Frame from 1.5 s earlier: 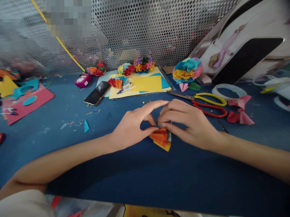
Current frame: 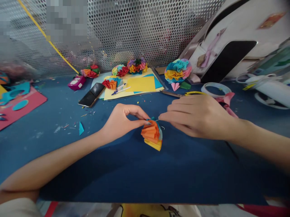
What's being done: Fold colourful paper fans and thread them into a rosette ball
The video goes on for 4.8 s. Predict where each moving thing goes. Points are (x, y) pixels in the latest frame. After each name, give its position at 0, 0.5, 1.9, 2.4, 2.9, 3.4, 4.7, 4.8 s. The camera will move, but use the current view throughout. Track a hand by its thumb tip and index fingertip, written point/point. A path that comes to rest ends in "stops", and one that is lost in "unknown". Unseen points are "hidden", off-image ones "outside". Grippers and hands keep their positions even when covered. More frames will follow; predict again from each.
multicolour paper fan rosette on thread: (153, 134) (153, 137) (149, 138) (149, 138) (149, 137) (148, 138) stops
left hand: (149, 122)/(149, 122) (151, 124)/(150, 126) (147, 123)/(150, 126) (151, 126)/(148, 129) (146, 120)/(150, 124) (144, 123)/(149, 128) stops
right hand: (168, 116)/(165, 119) (165, 116)/(162, 121) (159, 120)/(158, 122) (160, 120)/(159, 123) (160, 117)/(159, 121) (160, 121)/(158, 122) (162, 124)/(159, 125) (162, 123)/(159, 124)

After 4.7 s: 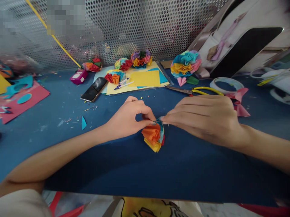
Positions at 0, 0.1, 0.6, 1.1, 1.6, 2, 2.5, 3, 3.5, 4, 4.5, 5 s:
right hand: (167, 119)/(165, 121) (168, 118)/(165, 119) (167, 118)/(164, 119) (169, 119)/(166, 122) (172, 122)/(166, 125) (162, 122)/(161, 123) (157, 118)/(158, 123) (156, 122)/(157, 122) (162, 122)/(163, 126) (164, 120)/(164, 126) (163, 119)/(162, 124) (164, 119)/(164, 125)

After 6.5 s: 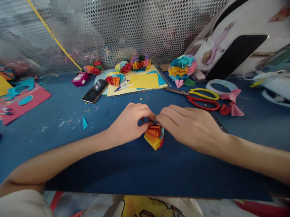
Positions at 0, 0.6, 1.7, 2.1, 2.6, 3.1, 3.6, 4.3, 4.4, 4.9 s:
multicolour paper fan rosette on thread: (155, 135) (156, 135) (156, 125) (156, 122) (158, 124) (156, 123) (155, 125) (156, 130) stops
left hand: (148, 121)/(154, 123) (150, 120)/(154, 122) (145, 117)/(148, 117) (145, 118)/(149, 115) (148, 121)/(148, 117) (147, 116)/(150, 113) (145, 117)/(148, 114) (144, 121)/(148, 121) (144, 120)/(148, 121) (143, 122)/(149, 119)
right hand: (163, 117)/(163, 122) (160, 117)/(164, 120) (165, 105)/(155, 103) (163, 109)/(154, 109) (163, 110)/(157, 110) (162, 112)/(157, 111) (163, 115)/(157, 110) (162, 115)/(155, 113) (162, 115)/(156, 113) (165, 111)/(157, 107)

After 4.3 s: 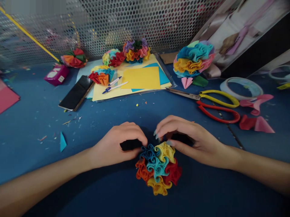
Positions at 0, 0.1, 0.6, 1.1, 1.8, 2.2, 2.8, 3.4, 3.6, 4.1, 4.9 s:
multicolour paper fan rosette on thread: (158, 168) (158, 168) (159, 166) (158, 170) (159, 169) (156, 170) (161, 174) (162, 200) (166, 206) (161, 176) (163, 156)
left hand: (141, 145)/(146, 149) (141, 146)/(146, 150) (139, 145)/(147, 144) (136, 139)/(150, 135) (130, 166)/(165, 130) (146, 181)/(164, 134) (154, 215)/(174, 141) (139, 172)/(166, 149) (152, 193)/(186, 172) (167, 208)/(157, 126) (149, 151)/(148, 134)
right hand: (167, 140)/(157, 138) (167, 140)/(158, 139) (171, 136)/(160, 132) (175, 192)/(150, 175) (187, 109)/(178, 114) (172, 130)/(164, 133) (173, 130)/(160, 129) (174, 130)/(163, 132) (175, 132)/(163, 134) (172, 203)/(150, 152) (192, 162)/(170, 136)

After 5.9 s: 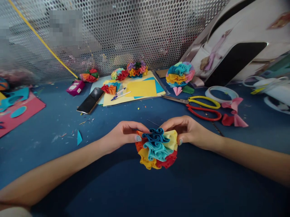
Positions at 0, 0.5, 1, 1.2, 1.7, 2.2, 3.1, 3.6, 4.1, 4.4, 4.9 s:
multicolour paper fan rosette on thread: (157, 148) (158, 153) (158, 148) (157, 141) (156, 132) (152, 130) (156, 125) (155, 126) (153, 124) (153, 128) (151, 132)
left hand: (144, 138)/(149, 134) (146, 147)/(149, 136) (143, 140)/(147, 133) (142, 132)/(145, 129) (140, 126)/(144, 125) (143, 123)/(142, 122) (139, 128)/(142, 117) (138, 128)/(141, 117) (143, 131)/(145, 116) (145, 135)/(148, 112) (113, 96)/(115, 83)
right hand: (179, 145)/(161, 132) (180, 148)/(162, 135) (177, 140)/(162, 131) (174, 133)/(160, 129) (169, 123)/(158, 121) (164, 124)/(156, 120) (172, 135)/(159, 118) (173, 135)/(159, 119) (165, 132)/(156, 116) (163, 133)/(155, 119) (162, 138)/(155, 122)

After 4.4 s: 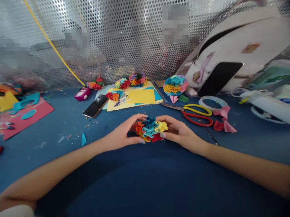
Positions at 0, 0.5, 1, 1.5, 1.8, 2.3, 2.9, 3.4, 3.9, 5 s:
multicolour paper fan rosette on thread: (151, 130) (150, 133) (150, 132) (153, 128) (152, 131) (152, 137) (154, 127) (154, 125) (154, 126) (157, 134)
small red, orange and blue paper rosette: (115, 95) (115, 95) (118, 86) (143, 112) (144, 114) (142, 116) (138, 113) (137, 113) (134, 113) (138, 115)
left hand: (144, 135)/(147, 116) (116, 102)/(119, 91) (122, 92)/(120, 89) (142, 117)/(142, 114) (144, 119)/(143, 116) (139, 114)/(143, 112) (134, 110)/(139, 109) (131, 105)/(140, 108) (125, 101)/(136, 108) (133, 111)/(140, 111)
right hand: (159, 134)/(153, 122) (158, 138)/(153, 125) (159, 137)/(153, 125) (162, 136)/(156, 120) (162, 138)/(155, 122) (163, 140)/(155, 125) (164, 130)/(156, 118) (165, 127)/(157, 116) (164, 127)/(156, 117) (163, 126)/(154, 121)

